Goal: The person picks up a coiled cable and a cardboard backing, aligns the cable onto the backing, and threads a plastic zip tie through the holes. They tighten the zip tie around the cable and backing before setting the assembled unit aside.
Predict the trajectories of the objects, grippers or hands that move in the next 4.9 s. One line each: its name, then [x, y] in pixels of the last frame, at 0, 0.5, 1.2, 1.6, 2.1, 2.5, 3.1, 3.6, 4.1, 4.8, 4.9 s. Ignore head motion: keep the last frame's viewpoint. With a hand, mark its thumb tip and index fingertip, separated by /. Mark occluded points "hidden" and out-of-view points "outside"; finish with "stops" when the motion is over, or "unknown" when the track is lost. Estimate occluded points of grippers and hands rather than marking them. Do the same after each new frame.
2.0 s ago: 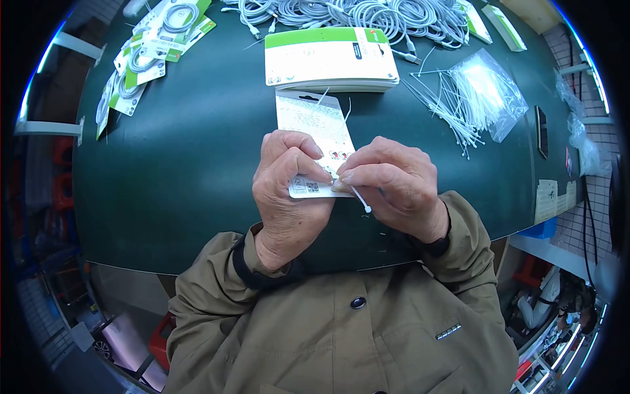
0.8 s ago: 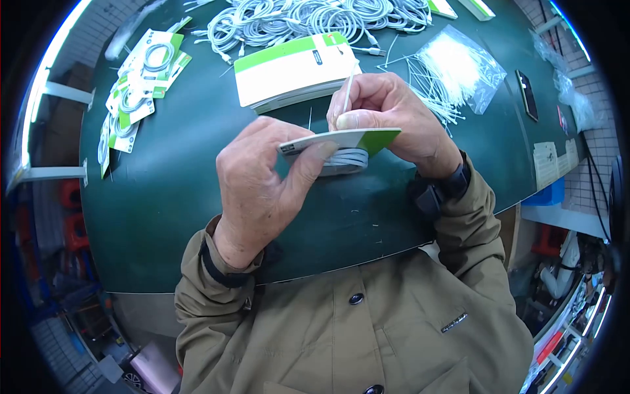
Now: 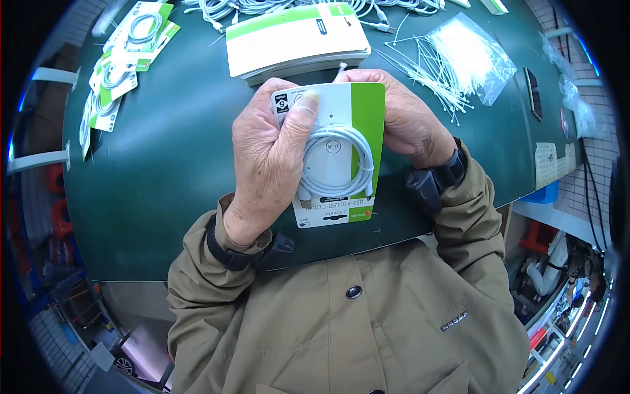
green and white backing card with attached cable: [332, 158] [305, 148] [318, 123] [308, 113] [304, 110] [306, 112] [320, 126] stops
white plastic zip tie: [340, 72] [312, 138] [334, 117] [320, 122] [319, 129] [319, 126] [327, 108] [326, 111] [329, 111] [334, 119] [334, 120]
left hand: [311, 95]/[313, 97] [277, 83]/[284, 83] [316, 103]/[309, 76] [301, 93]/[297, 75] [297, 93]/[293, 74] [300, 95]/[294, 71] [315, 102]/[311, 79] [313, 105]/[309, 82] [314, 106]/[309, 79] stops
right hand: [336, 92]/[325, 100] [333, 142]/[317, 133] [336, 109]/[334, 100] [330, 124]/[325, 120] [318, 147]/[327, 137] [317, 145]/[328, 134] [338, 100]/[336, 84] [344, 125]/[324, 109] [348, 129]/[329, 110] [350, 116]/[336, 98] [351, 116]/[337, 98]

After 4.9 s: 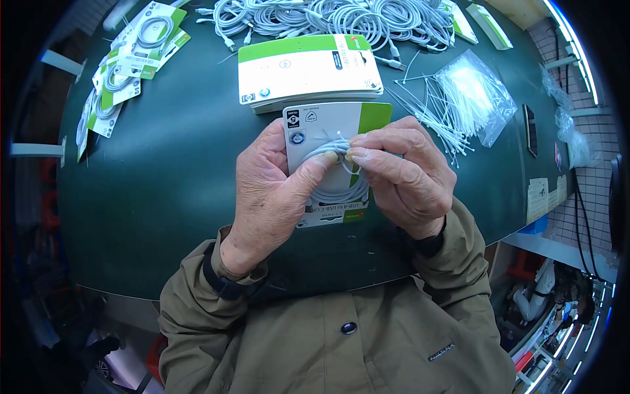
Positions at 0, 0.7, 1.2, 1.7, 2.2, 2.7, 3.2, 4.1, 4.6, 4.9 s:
green and white backing card with attached cable: [333, 169] [339, 153] [338, 127] [350, 170] [353, 186] [348, 196] [325, 182] [335, 152] [318, 161] [145, 79]
white plastic zip tie: [348, 168] hidden hidden hidden [360, 178] [350, 173] hidden hidden hidden hidden
left hand: [332, 153]/[325, 121] [326, 157]/[316, 132] [327, 159]/[315, 130] [337, 174]/[334, 138] [350, 180]/[348, 146] [358, 188]/[349, 150] [329, 142]/[317, 125] [318, 140]/[304, 101] [299, 170]/[297, 151] [114, 101]/[123, 87]
right hand: [362, 163]/[356, 150] [361, 145]/[348, 143] [368, 136]/[351, 130] [375, 128]/[361, 126] [363, 145]/[352, 145] [346, 136]/[351, 135] [401, 94]/[391, 92] [348, 133]/[354, 126] [356, 149]/[350, 125] [359, 138]/[350, 120]

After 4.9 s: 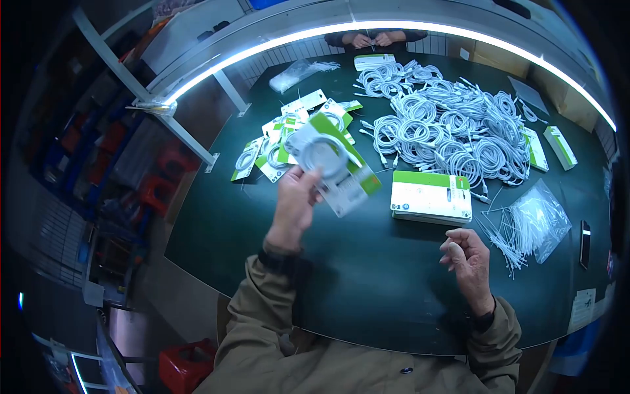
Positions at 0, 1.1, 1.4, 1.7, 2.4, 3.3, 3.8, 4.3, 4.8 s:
green and white backing card with attached cable: [332, 164] [331, 128] stops
coiled white USB cable: [386, 135] [386, 135] [386, 133] [352, 125] [454, 212] [461, 225] [465, 220] [423, 248] [418, 258]
left hand: [318, 169]/[321, 162] [371, 155]/[389, 135] [372, 151]/[383, 135] [366, 127]/[362, 133] [434, 232]/[451, 209] [453, 251]/[471, 242] [439, 244]/[438, 230] [402, 216]/[429, 221] [413, 225]/[424, 233]
right hand: [451, 244]/[448, 234] [435, 255]/[436, 252] [436, 257]/[436, 254] [434, 258]/[435, 255] [447, 259]/[446, 232] [470, 251]/[461, 238] [489, 237]/[468, 234] [459, 238]/[426, 252] [440, 244]/[427, 269]

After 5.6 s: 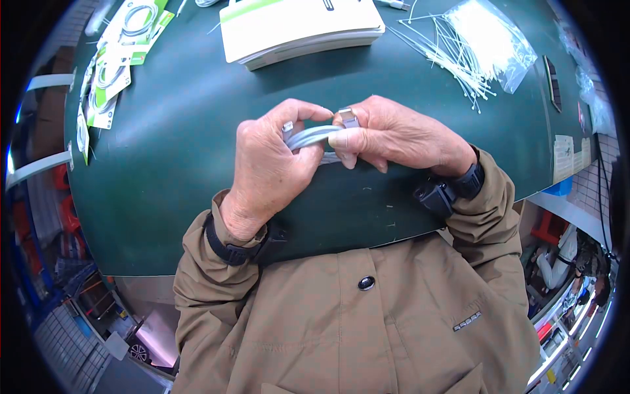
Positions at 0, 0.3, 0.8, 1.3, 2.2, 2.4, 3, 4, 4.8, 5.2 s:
coiled white USB cable: [317, 142] [302, 132] [337, 80] [345, 65] [324, 76] [310, 74] [328, 90] outside outside [357, 44]
green and white backing card: [300, 24] [300, 24] [300, 24] [300, 24] [300, 24] [300, 24] [300, 24] [300, 24] [308, 6] [339, 114]
left hand: [309, 135]/[321, 116] [305, 124]/[298, 81] [317, 124]/[197, 26] [411, 145]/[406, 43] [353, 130]/[361, 112] [345, 131]/[357, 120] [344, 157]/[367, 156] [329, 39]/outside outside [316, 130]/[324, 119]
right hand: [334, 141]/[353, 161] [323, 138]/[342, 163] [384, 79]/[376, 126] [399, 66]/[382, 110] [382, 106]/[351, 49] [377, 130]/[362, 40] [367, 152]/[354, 127] [438, 38]/[450, 28] [452, 33]/[463, 21] [372, 107]/[379, 97]

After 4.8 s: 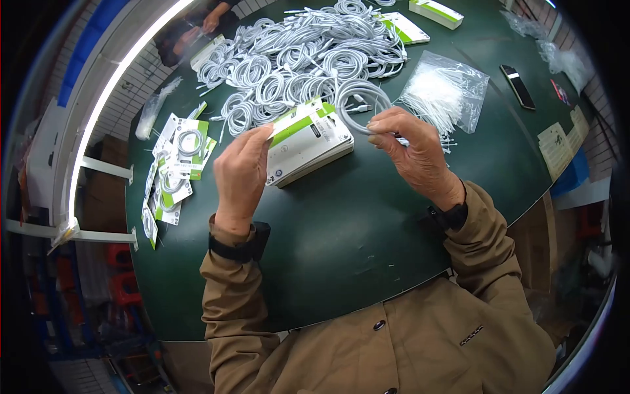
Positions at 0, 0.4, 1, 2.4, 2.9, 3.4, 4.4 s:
coiled white USB cable: [363, 106] [319, 174] [315, 179] [311, 208] [312, 210] [312, 211] [286, 196]
green and white backing card: [303, 136] [337, 211] [312, 219] [322, 216] [326, 222] [325, 220] [306, 199]
left hand: [270, 142]/[269, 128] [318, 223]/[321, 216] [328, 250]/[326, 237] [313, 216]/[315, 210] [313, 218]/[313, 210] [312, 219]/[313, 211] [286, 203]/[277, 189]
right hand: [371, 138]/[372, 128] [337, 205]/[335, 199] [328, 205]/[328, 199] [328, 235]/[323, 227] [333, 239]/[320, 231] [327, 241]/[319, 231] [424, 148]/[425, 140]

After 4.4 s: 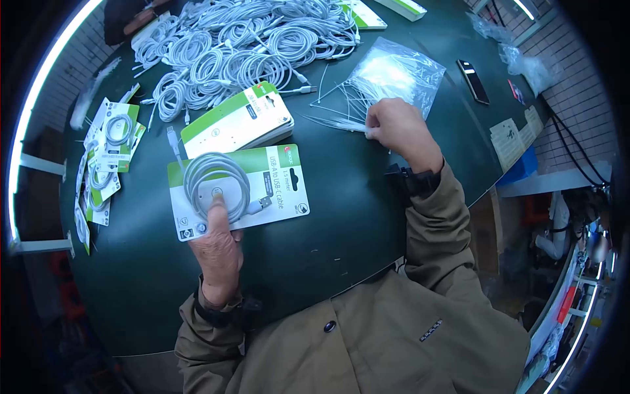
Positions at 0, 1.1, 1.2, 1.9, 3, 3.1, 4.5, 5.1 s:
coiled white USB cable: [217, 187] [226, 193] [234, 200] [307, 253] [323, 254] [333, 263] [374, 329] [385, 311]
green and white backing card: [239, 190] [236, 189] [238, 195] [288, 240] [292, 249] [298, 253] [320, 291] [311, 273]
white plastic zip tie: hidden [357, 75] [359, 76] [315, 147] [294, 140] [291, 146] [314, 246] [291, 218]
left hand: [217, 196]/[207, 179] [225, 203]/[216, 188] [231, 208]/[221, 193] [286, 240]/[282, 215] [283, 249]/[286, 222] [286, 256]/[288, 230] [307, 287]/[318, 266] [298, 268]/[300, 240]
right hand: [372, 134]/[373, 125] [354, 85]/[359, 81] [355, 83]/[359, 80] [306, 134]/[298, 130] [302, 148]/[304, 149] [301, 153]/[301, 150] [307, 257]/[302, 251] [288, 211]/[275, 188]

